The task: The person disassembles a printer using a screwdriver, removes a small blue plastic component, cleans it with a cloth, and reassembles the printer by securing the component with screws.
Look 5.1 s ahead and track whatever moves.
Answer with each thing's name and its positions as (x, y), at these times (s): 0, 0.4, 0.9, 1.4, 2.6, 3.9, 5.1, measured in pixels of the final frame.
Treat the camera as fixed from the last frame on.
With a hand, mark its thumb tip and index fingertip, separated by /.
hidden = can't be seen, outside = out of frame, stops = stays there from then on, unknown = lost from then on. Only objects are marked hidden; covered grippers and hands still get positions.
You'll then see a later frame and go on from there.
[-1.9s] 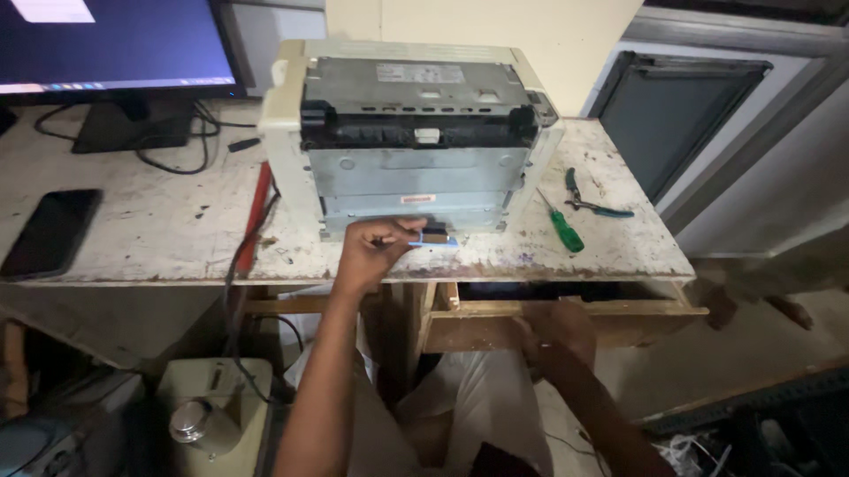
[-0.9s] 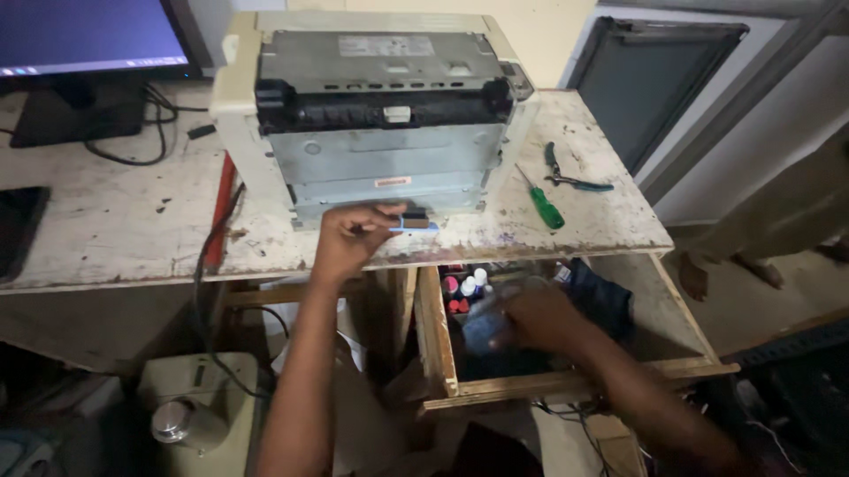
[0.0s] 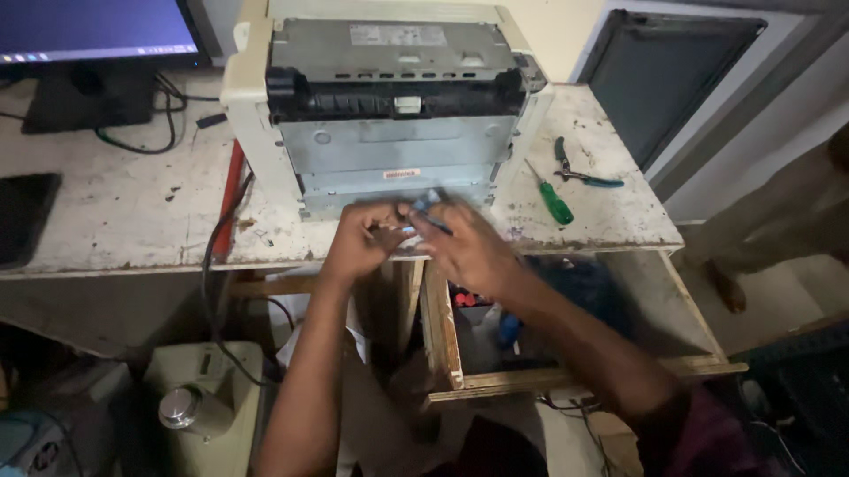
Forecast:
small blue plastic component: (410, 231) (424, 214) (419, 214) (419, 215) (422, 212) (440, 112) (423, 90)
blue denim cloth: (432, 212) (473, 211) (455, 199) (466, 200) (542, 294) (518, 276) (518, 276)
left hand: (409, 232)/(397, 228) (403, 223)/(387, 232) (407, 221)/(412, 214) (401, 225)/(394, 233) (407, 220)/(402, 216) (393, 208)/(396, 208) (412, 112)/(403, 76)
right hand: (430, 249)/(413, 219) (466, 238)/(451, 219) (450, 234)/(442, 209) (455, 242)/(441, 213) (476, 247)/(487, 234) (449, 132)/(447, 102) (422, 108)/(423, 81)

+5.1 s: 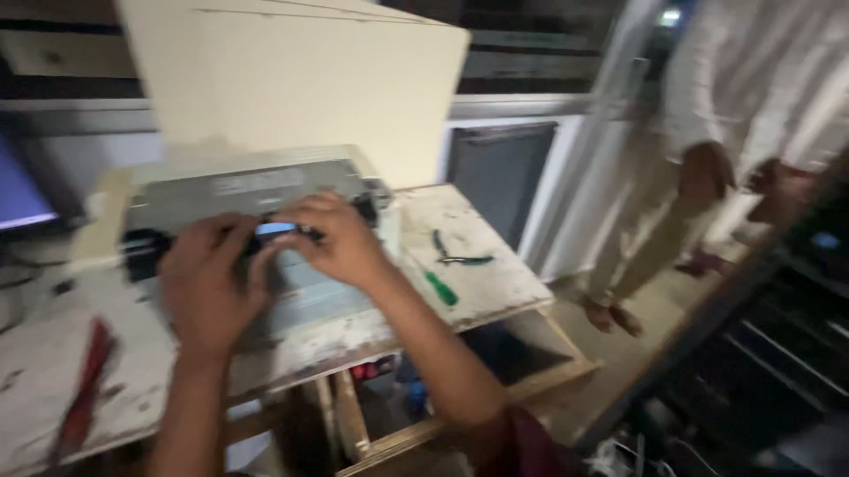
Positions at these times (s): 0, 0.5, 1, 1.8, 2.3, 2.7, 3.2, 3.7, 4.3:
small blue plastic component: (276, 229) (278, 231) (268, 235) (269, 238) (261, 241) (263, 242) (265, 235) (265, 240) (276, 242)
left hand: (268, 249)/(253, 223) (267, 247)/(257, 225) (237, 251)/(246, 229) (245, 242)/(246, 233) (235, 251)/(245, 235) (246, 260)/(245, 246) (249, 255)/(245, 245) (262, 262)/(243, 237) (269, 271)/(258, 229)
right hand: (280, 243)/(276, 222) (279, 240)/(277, 226) (304, 231)/(280, 221) (284, 241)/(271, 226) (293, 239)/(279, 237) (309, 245)/(276, 239) (296, 258)/(293, 229) (286, 262)/(295, 236) (420, 260)/(439, 260)

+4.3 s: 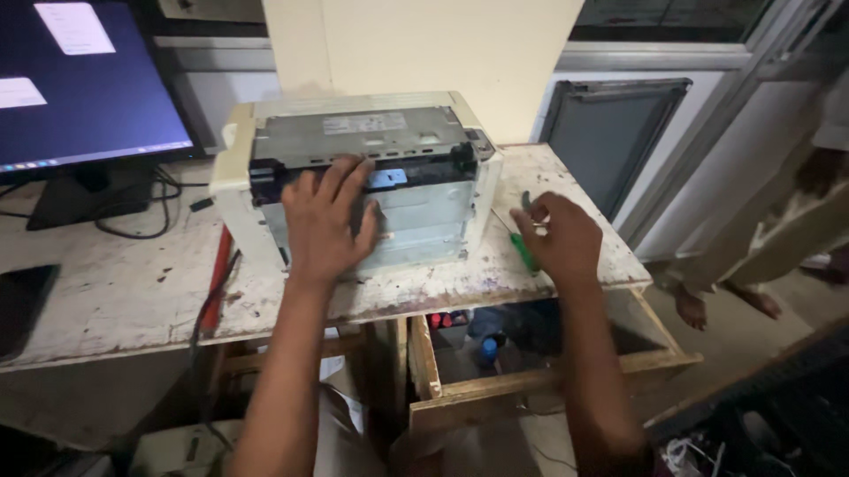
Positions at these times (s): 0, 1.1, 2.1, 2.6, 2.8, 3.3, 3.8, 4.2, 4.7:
green-handled screwdriver: (523, 248) (450, 96) (401, 127) (407, 122) (428, 104) (448, 82) (451, 83) (451, 81) (454, 67)
left hand: (372, 207)/(367, 165) (376, 212)/(371, 185) (192, 263)/(181, 256) (175, 286)/(164, 287) (140, 264)/(134, 272) (365, 157)/(343, 140) (378, 160)/(363, 151) (383, 162)/(367, 151) (388, 166)/(368, 146)
right hand: (515, 216)/(535, 218) (483, 35)/(489, 13) (430, 75)/(424, 59) (422, 68)/(419, 57) (451, 53)/(444, 42) (478, 47)/(495, 19) (461, 57)/(493, 15) (461, 58)/(493, 14) (439, 69)/(507, 7)

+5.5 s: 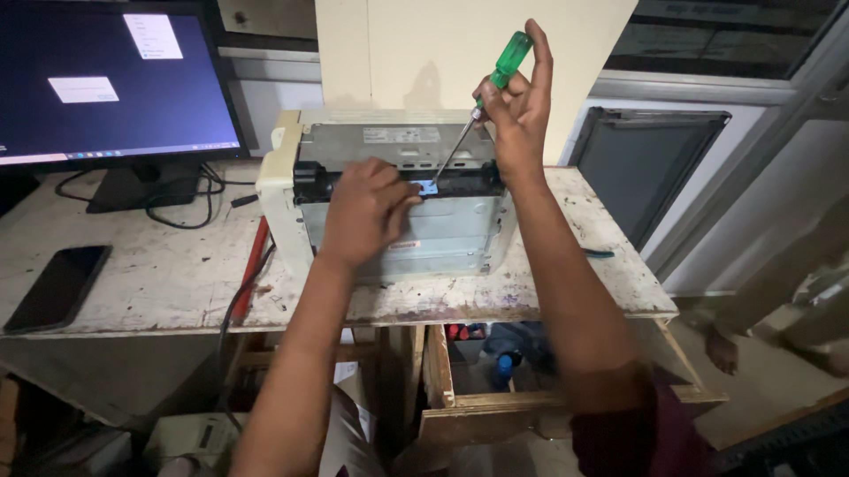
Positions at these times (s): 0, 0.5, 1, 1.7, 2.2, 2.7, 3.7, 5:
green-handled screwdriver: (491, 87) (444, 78) (434, 84) (439, 85) (435, 94) (442, 92) (445, 93) (441, 114)
left hand: (417, 202)/(413, 194) (413, 208)/(429, 187) (412, 202)/(406, 198) (412, 203)/(402, 199) (413, 202)/(402, 193) (411, 205)/(401, 198) (399, 205)/(399, 196) (195, 230)/(194, 232)
right hand: (481, 86)/(535, 30) (437, 92)/(453, 7) (424, 64)/(428, 5) (431, 57)/(428, 4) (424, 59)/(422, 12) (436, 76)/(441, 19) (449, 74)/(485, 48) (443, 89)/(471, 67)

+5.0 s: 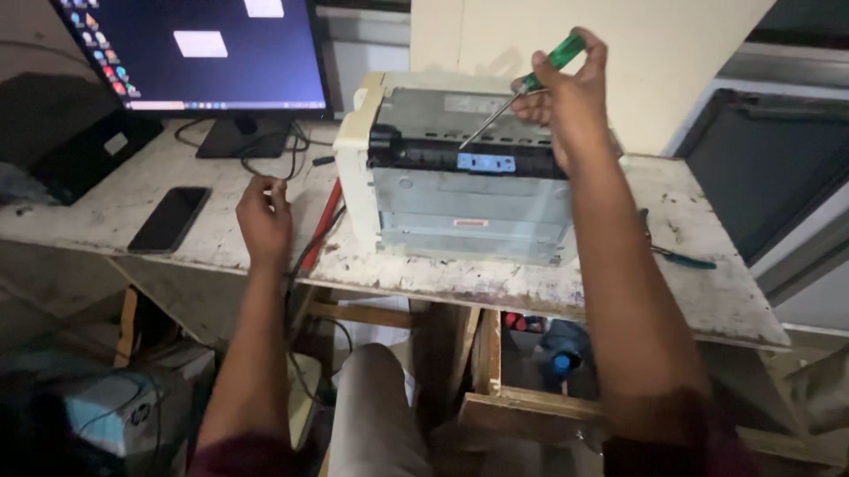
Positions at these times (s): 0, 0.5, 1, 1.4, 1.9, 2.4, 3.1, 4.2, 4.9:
green-handled screwdriver: (532, 82) (547, 69) (558, 58) (555, 68) (559, 70) (562, 61) (530, 32) (479, 45) (487, 51)
small metal screw: hidden hidden hidden (456, 130) (460, 130) (461, 134) (473, 147) (462, 158) (464, 157)
left hand: (283, 183)/(282, 185) (446, 109)/(440, 96) (450, 139)/(458, 97) (452, 139)/(458, 101) (453, 137)/(458, 104) (453, 138)/(461, 98) (448, 146)/(460, 111) (445, 164)/(455, 154) (448, 162)/(456, 151)
right hand: (538, 54)/(574, 30) (559, 43)/(594, 16) (565, 42)/outside (567, 49)/(630, 10) (576, 48)/(639, 9) (552, 52)/outside (514, 40)/outside (475, 20)/outside (468, 17)/outside

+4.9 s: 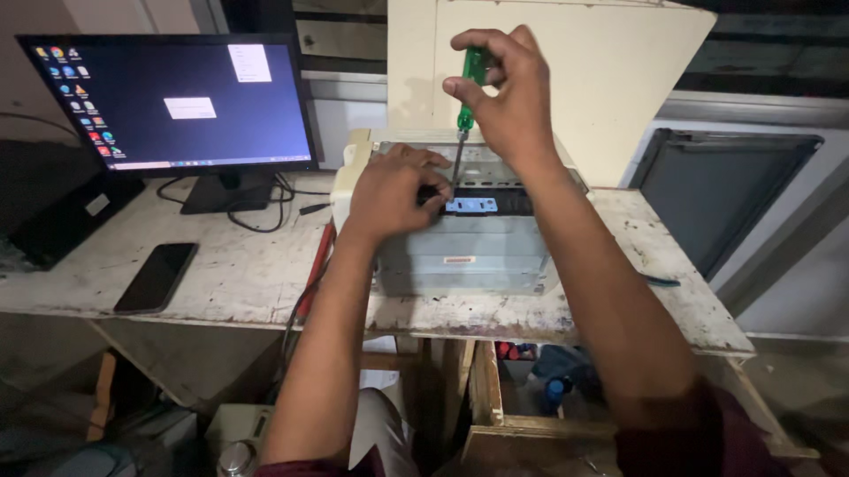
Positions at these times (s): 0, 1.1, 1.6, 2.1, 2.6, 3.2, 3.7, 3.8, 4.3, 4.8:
green-handled screwdriver: (466, 113) (459, 116) (457, 115) (505, 131) (658, 232) (623, 272) (592, 284) (584, 280) (570, 271) (653, 263)
left hand: (436, 205)/(443, 195) (434, 208)/(443, 201) (436, 207)/(445, 197) (428, 200)/(441, 172) (404, 167)/(403, 139) (315, 244)/(338, 226) (318, 239)/(342, 221) (317, 239)/(343, 223) (356, 258)/(343, 225) (557, 250)/(542, 198)
right hand: (448, 87)/(452, 43) (453, 87)/(444, 43) (453, 90)/(443, 51) (500, 108)/(525, 67) (690, 222)/(688, 211) (652, 242)/(645, 237) (558, 269)/(577, 260) (552, 265)/(569, 263) (559, 237)/(570, 240) (691, 270)/(717, 276)

